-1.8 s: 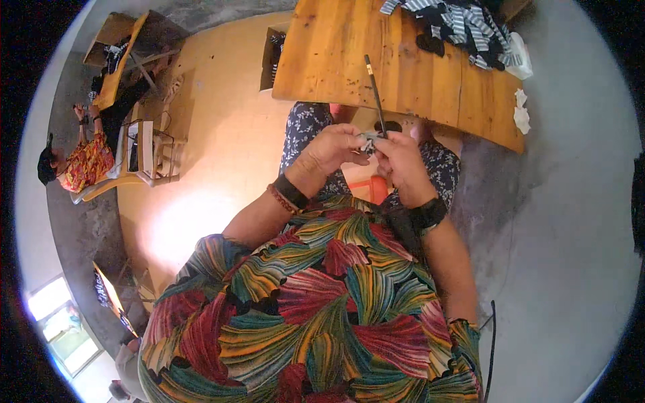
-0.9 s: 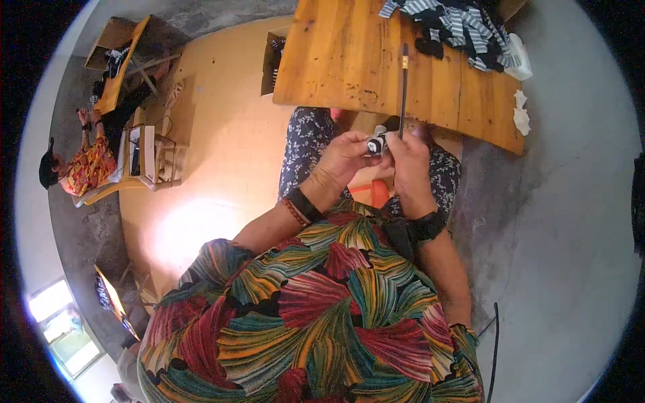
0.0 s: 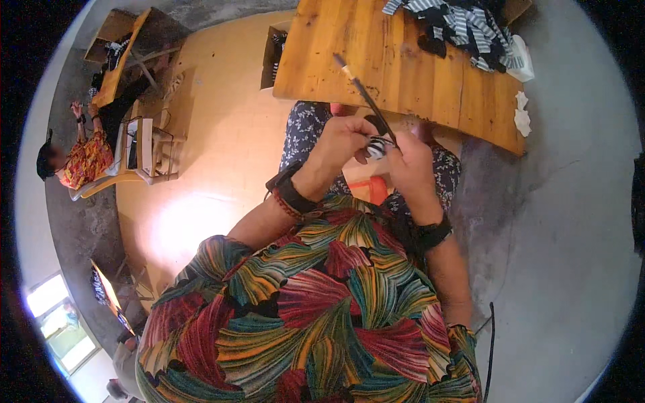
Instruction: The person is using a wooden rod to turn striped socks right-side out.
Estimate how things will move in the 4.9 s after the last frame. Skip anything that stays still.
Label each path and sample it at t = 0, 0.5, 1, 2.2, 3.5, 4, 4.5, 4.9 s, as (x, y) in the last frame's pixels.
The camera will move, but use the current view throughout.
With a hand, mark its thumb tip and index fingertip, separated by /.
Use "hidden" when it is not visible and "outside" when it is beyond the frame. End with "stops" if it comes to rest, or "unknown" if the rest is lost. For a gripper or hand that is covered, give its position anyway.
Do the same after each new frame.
black and white striped sock: (377, 143) (384, 144) (386, 158) (365, 122) (342, 98) (352, 102) (359, 109) (349, 97)
thin dark wooden rod: (369, 101) (396, 99) (417, 100) (397, 90) (372, 137) (380, 136) (384, 138) (388, 140)
left hand: (370, 143)/(376, 137) (375, 145)/(378, 141) (373, 156)/(379, 148) (373, 129)/(381, 112) (358, 95)/(370, 107) (336, 64)/(349, 58) (368, 83)/(363, 66) (334, 65)/(342, 53)
right hand: (385, 148)/(386, 144) (395, 143)/(392, 141) (399, 144)/(397, 134) (390, 135)/(383, 142) (382, 153)/(381, 168) (385, 140)/(384, 157) (384, 152)/(379, 171) (379, 140)/(378, 159)

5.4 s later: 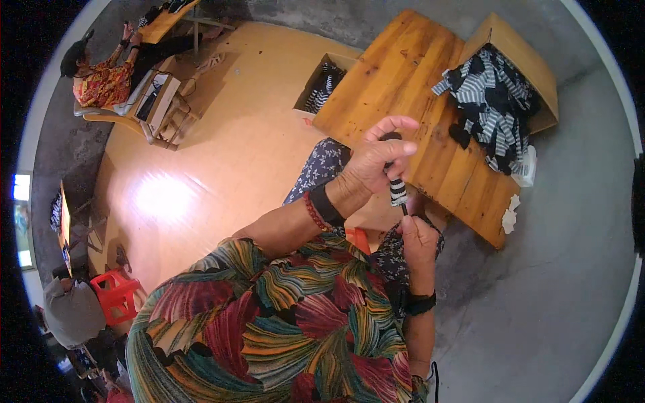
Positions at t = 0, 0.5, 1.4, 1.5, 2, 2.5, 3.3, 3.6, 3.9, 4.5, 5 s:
black and white striped sock: (395, 173) (395, 182) (393, 167) (387, 157) (402, 167) (403, 182) (401, 178) (404, 184) (406, 176) (403, 190) (395, 176)
left hand: (409, 145)/(415, 129) (391, 134)/(420, 145) (407, 151)/(411, 151) (402, 138)/(406, 137) (405, 155)/(420, 171) (397, 130)/(411, 143) (392, 129)/(404, 143) (397, 137)/(415, 167) (400, 120)/(425, 134) (427, 168)/(434, 128) (409, 152)/(424, 159)
right hand: (406, 217)/(404, 232) (396, 217)/(387, 235) (398, 211)/(390, 225) (398, 215)/(391, 232) (402, 212)/(394, 227) (406, 220)/(398, 234) (403, 221)/(395, 238) (399, 219)/(392, 236) (398, 217)/(390, 235) (405, 225)/(397, 240) (395, 211)/(388, 231)

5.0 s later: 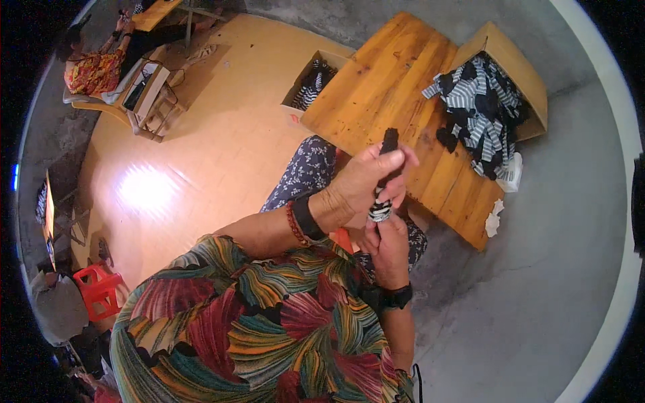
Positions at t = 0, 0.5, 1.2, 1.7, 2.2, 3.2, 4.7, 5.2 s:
black and white striped sock: (385, 177) (398, 177) (392, 159) (389, 158) (401, 170) (398, 190) (406, 192) (404, 192)
left hand: (402, 155)/(415, 162) (414, 162)/(418, 167) (401, 143)/(401, 158) (378, 116)/(392, 128) (392, 130)/(400, 135) (408, 165)/(407, 164) (415, 177)/(420, 184) (406, 161)/(412, 182)
right hand: (382, 212)/(375, 231) (389, 212)/(379, 226) (387, 198)/(379, 207) (394, 210)/(385, 226) (395, 217)/(385, 229) (403, 222)/(394, 239) (392, 228)/(385, 244) (402, 226)/(392, 241)

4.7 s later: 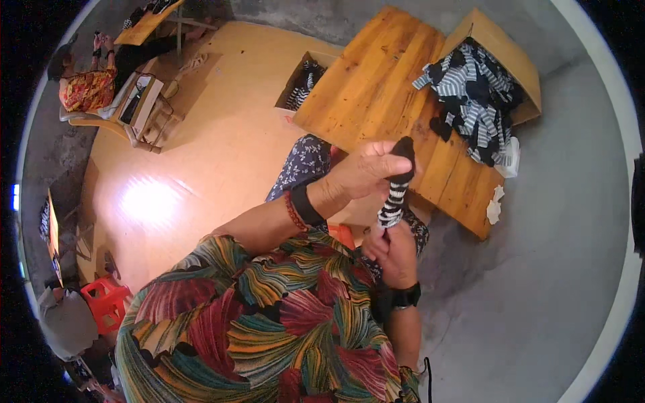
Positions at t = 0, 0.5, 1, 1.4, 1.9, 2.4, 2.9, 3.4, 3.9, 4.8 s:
black and white striped sock: (398, 182) (397, 182) (402, 175) (388, 179) (387, 181) (385, 180) (386, 169) (387, 169) (396, 173) (398, 174)
left hand: (405, 166)/(411, 173) (395, 151)/(404, 172) (401, 154)/(412, 132) (399, 124)/(399, 144) (396, 125)/(387, 158) (404, 156)/(407, 152) (384, 120)/(394, 138) (392, 139)/(398, 146) (395, 144)/(400, 145) (416, 141)/(415, 139)
right hand: (388, 219)/(382, 236) (399, 217)/(391, 233) (403, 212)/(397, 226) (398, 217)/(392, 228) (392, 217)/(387, 233) (378, 208)/(374, 228) (399, 212)/(394, 228) (382, 201)/(376, 225) (384, 200)/(376, 218) (385, 203)/(378, 219)

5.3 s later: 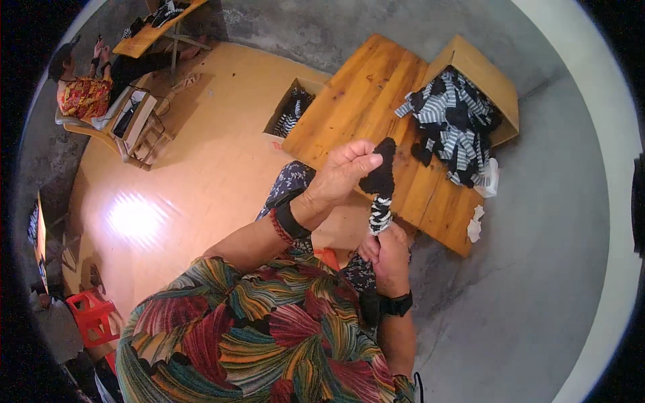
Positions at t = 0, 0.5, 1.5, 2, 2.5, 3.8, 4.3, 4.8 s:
black and white striped sock: (381, 185) (380, 192) (378, 177) (387, 184) (393, 188) (382, 191) (367, 183) (382, 184)
left hand: (376, 158)/(381, 158) (380, 180)/(377, 175) (381, 152)/(385, 161) (385, 151)/(389, 161) (395, 167)/(379, 176) (385, 142)/(394, 155) (378, 154)/(381, 158) (379, 136)/(387, 153)
right hand: (382, 219)/(374, 234) (382, 226)/(375, 242) (371, 213)/(364, 227) (398, 218)/(391, 226) (395, 221)/(391, 228) (382, 221)/(375, 229) (366, 213)/(358, 227) (389, 216)/(388, 221)

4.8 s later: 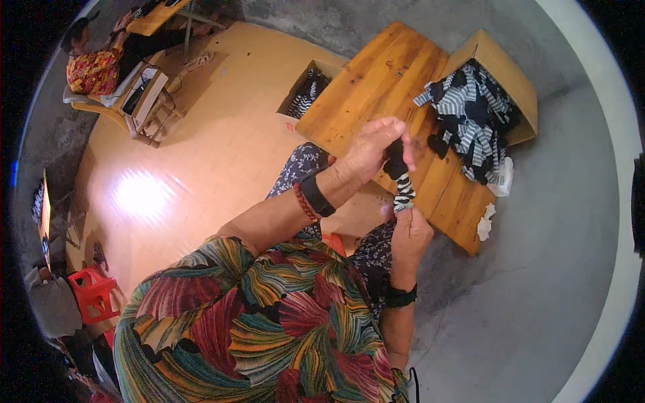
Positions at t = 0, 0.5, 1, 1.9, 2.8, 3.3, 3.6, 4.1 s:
black and white striped sock: (399, 173) (390, 180) (405, 168) (401, 170) (393, 187) (409, 183) (413, 166) (415, 172)
left hand: (400, 123)/(407, 141) (408, 140)/(407, 155) (404, 144)/(410, 144) (409, 159)/(403, 169) (408, 149)/(407, 161) (422, 152)/(421, 162) (425, 138)/(417, 146) (409, 159)/(409, 154)
right hand: (404, 207)/(402, 212) (386, 209)/(383, 226) (404, 205)/(392, 213) (395, 201)/(387, 216) (396, 221)/(390, 235) (390, 213)/(379, 229) (401, 200)/(390, 215) (410, 215)/(401, 222)

